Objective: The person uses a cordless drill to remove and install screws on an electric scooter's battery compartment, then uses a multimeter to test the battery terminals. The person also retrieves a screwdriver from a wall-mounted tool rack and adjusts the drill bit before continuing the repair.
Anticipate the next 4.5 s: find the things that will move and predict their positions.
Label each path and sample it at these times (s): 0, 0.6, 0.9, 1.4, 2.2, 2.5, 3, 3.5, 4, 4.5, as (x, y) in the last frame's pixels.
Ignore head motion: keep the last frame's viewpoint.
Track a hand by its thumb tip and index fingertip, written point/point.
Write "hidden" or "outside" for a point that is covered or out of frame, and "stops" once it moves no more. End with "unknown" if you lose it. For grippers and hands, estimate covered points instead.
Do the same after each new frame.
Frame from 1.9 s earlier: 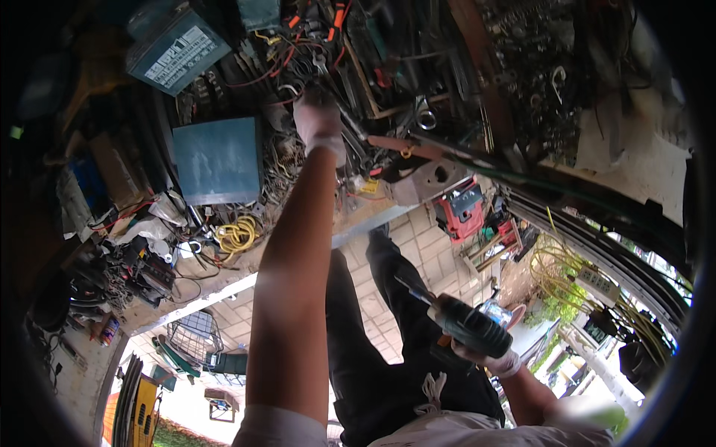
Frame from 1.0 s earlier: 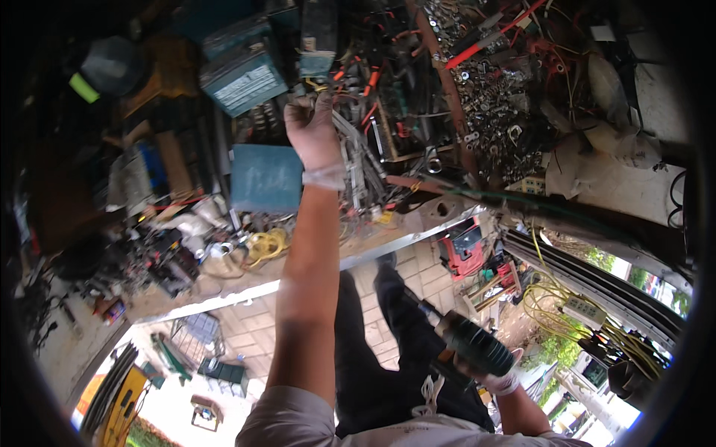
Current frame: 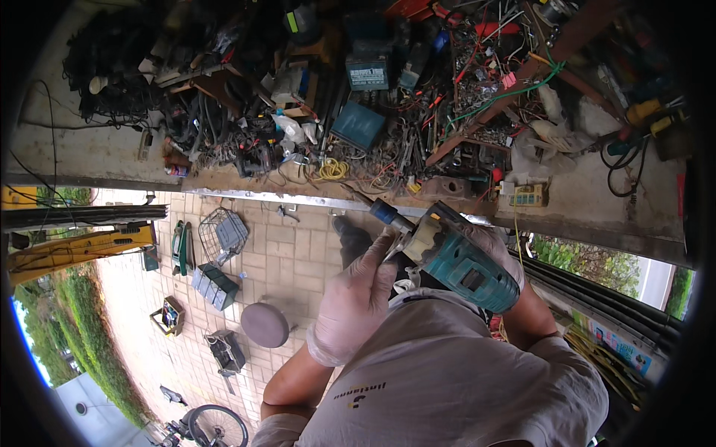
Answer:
teal cordless drill: (463, 266) (470, 264) (467, 268) (474, 268) (477, 249) (450, 270) (453, 266) (453, 257) (475, 243) (476, 240)
silver open-end wrench: (396, 247) (399, 250) (399, 250) (408, 247) (364, 235) (382, 194) (374, 194) (374, 189) (390, 231) (407, 227)
screwdriver bit: (361, 198) (359, 208) (359, 202) (369, 201) (392, 153) (351, 177) (334, 192) (335, 187) (374, 172) (370, 187)
left hand: (387, 261)/(383, 231) (397, 260)/(391, 257) (400, 259)/(393, 256) (405, 252)/(402, 248) (386, 246)/(385, 243) (408, 227)/(417, 210) (404, 241)/(405, 206) (397, 228)/(401, 199) (385, 247)/(382, 233) (407, 237)/(403, 224)
right hand: (453, 253)/(431, 224) (438, 272)/(428, 242) (443, 270)/(429, 237) (445, 272)/(438, 242) (469, 240)/(465, 193) (444, 264)/(440, 217) (435, 259)/(418, 227) (427, 263)/(418, 231) (444, 260)/(446, 213) (464, 226)/(443, 223)

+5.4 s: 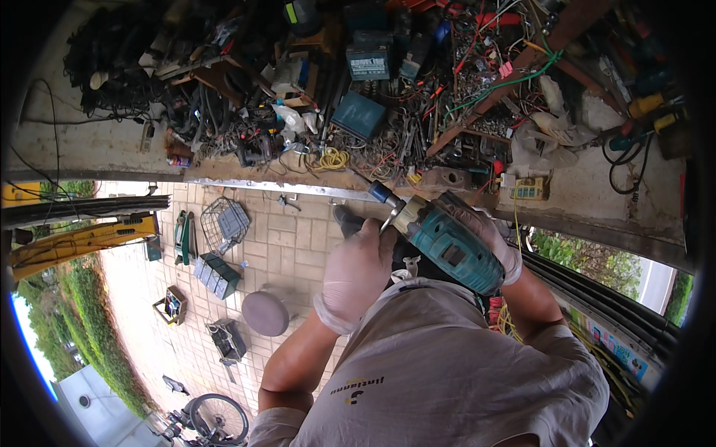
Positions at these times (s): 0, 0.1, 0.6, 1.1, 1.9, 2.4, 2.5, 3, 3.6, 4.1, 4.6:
teal cordless drill: (450, 245) (433, 253) (418, 235) (412, 243) (435, 234) (426, 249) (426, 245) (444, 246) (439, 249) stops
silver open-end wrench: (388, 221) (380, 226) (370, 214) (368, 223) (350, 205) (352, 207) (350, 206) (373, 227) (384, 228) (382, 236) (376, 232)
screwdriver bit: (361, 178) (365, 188) (357, 179) (356, 194) (335, 180) (330, 176) (332, 175) (350, 187) (350, 189) (353, 196) (343, 194)
left hand: (383, 236)/(380, 236) (367, 241)/(366, 239) (372, 228)/(361, 231) (369, 237)/(362, 237) (355, 220)/(386, 191) (367, 224)/(396, 194) (360, 217)/(388, 194) (368, 244)/(367, 225) (380, 242)/(379, 220) (375, 252)/(372, 239) (372, 245)/(370, 236)
right hand: (443, 237)/(429, 203) (443, 244)/(420, 221) (428, 242)/(407, 202) (426, 245)/(400, 203) (417, 253)/(411, 201) (415, 251)/(404, 200) (415, 251)/(406, 201) (431, 253)/(428, 203) (439, 247)/(429, 207) (440, 253)/(428, 217) (421, 270)/(416, 222)

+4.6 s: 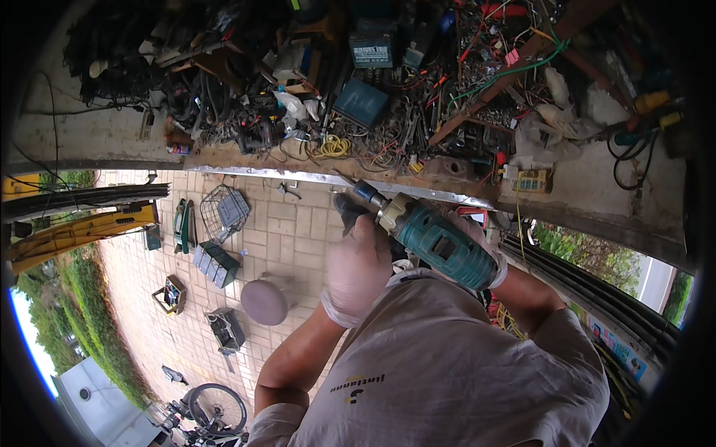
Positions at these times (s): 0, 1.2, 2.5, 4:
teal cordless drill: (440, 241) (436, 253) (325, 261) (311, 259)
silver open-end wrench: (378, 218) (365, 242) (256, 269) (245, 263)
screwdriver bit: (345, 178) (323, 201) (236, 230) (224, 225)
left hand: (373, 231)/(372, 221) (389, 241)/(382, 222) (259, 284)/(261, 280) (249, 273)/(252, 276)
right hand: (423, 258)/(419, 208) (415, 270)/(404, 248) (313, 261)/(292, 247) (298, 253)/(287, 229)

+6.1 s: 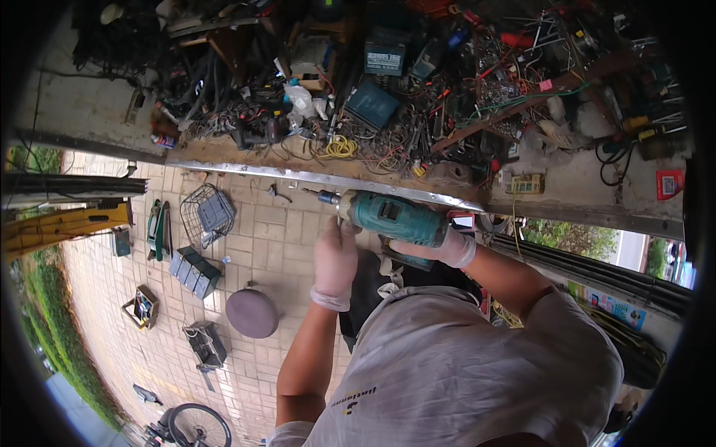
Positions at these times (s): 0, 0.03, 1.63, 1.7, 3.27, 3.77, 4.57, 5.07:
teal cordless drill: (394, 218) (394, 217) (270, 397) (269, 414) outside (142, 439) (100, 407) (96, 407)
screwdriver bit: (311, 191) (317, 189) (273, 416) (276, 431) outside (148, 445) hidden hidden
left hand: (345, 221)/(347, 222) (349, 220)/(351, 222) (289, 400)/(285, 389) (286, 415)/(279, 405) outside (153, 442)/(150, 442) (108, 411)/(108, 411) (104, 411)/(104, 412)
right hand: (393, 249)/(380, 214) (394, 244)/(382, 209) (281, 389)/(257, 396) (278, 409)/(258, 415) outside (144, 440)/(141, 438) (100, 411)/(99, 409) (94, 408)/(97, 410)

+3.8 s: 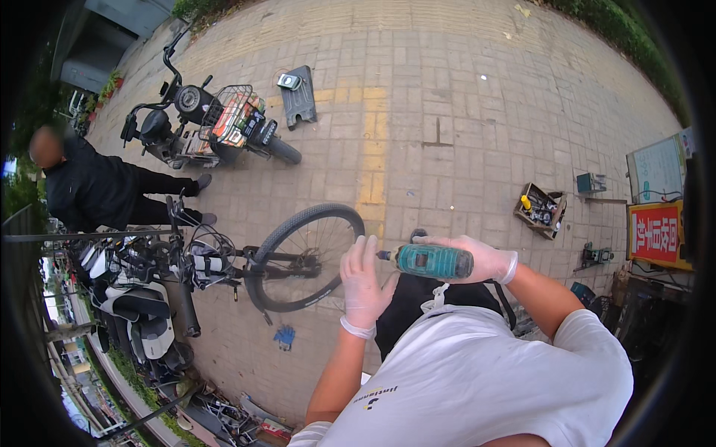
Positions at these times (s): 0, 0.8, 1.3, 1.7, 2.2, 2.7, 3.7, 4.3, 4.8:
teal cordless drill: (432, 261) outside outside outside outside (145, 33) (138, 56) (131, 49) (134, 46)
screwdriver bit: (373, 255) hidden hidden outside (168, 12) (144, 39) hidden (123, 56) (125, 53)
left hand: (383, 270)/(373, 249) (327, 12)/(325, 12) outside outside (168, 2)/(164, 5) (137, 31)/(135, 37) (122, 65)/(124, 71) (125, 56)/(128, 60) (129, 53)/(131, 56)
right hand: (445, 281)/(419, 242) outside outside outside outside/(174, 5) (150, 25)/(148, 34) (140, 65)/(133, 71) (121, 58)/(123, 60) (123, 54)/(124, 55)

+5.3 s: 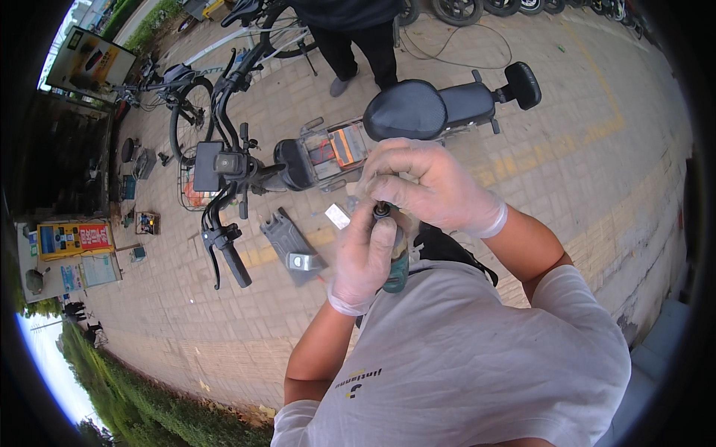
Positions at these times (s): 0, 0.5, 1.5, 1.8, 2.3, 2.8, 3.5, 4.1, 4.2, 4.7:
teal cordless drill: (397, 266) (349, 187) (369, 189) (362, 195) (343, 205) (332, 210) (300, 349) (255, 378) (247, 374) (153, 327)
screwdriver bit: (381, 207) (408, 180) (413, 195) (406, 201) (382, 215) (374, 223) (345, 245) (230, 316) (218, 304) (146, 266)
left hand: (387, 220)/(389, 203) (380, 232)/(371, 214) (377, 250)/(367, 240) (369, 258)/(357, 245) (347, 267)/(335, 253) (332, 258)/(321, 245) (285, 345)/(291, 339) (238, 381)/(247, 375) (230, 377)/(238, 371) (139, 328)/(147, 323)
right hand: (370, 188)/(365, 191) (412, 160)/(401, 170) (403, 168)/(412, 193) (395, 174)/(405, 198) (372, 188)/(381, 209) (369, 197)/(365, 212) (339, 253)/(345, 248) (229, 322)/(235, 321) (216, 310)/(222, 309) (143, 271)/(147, 268)

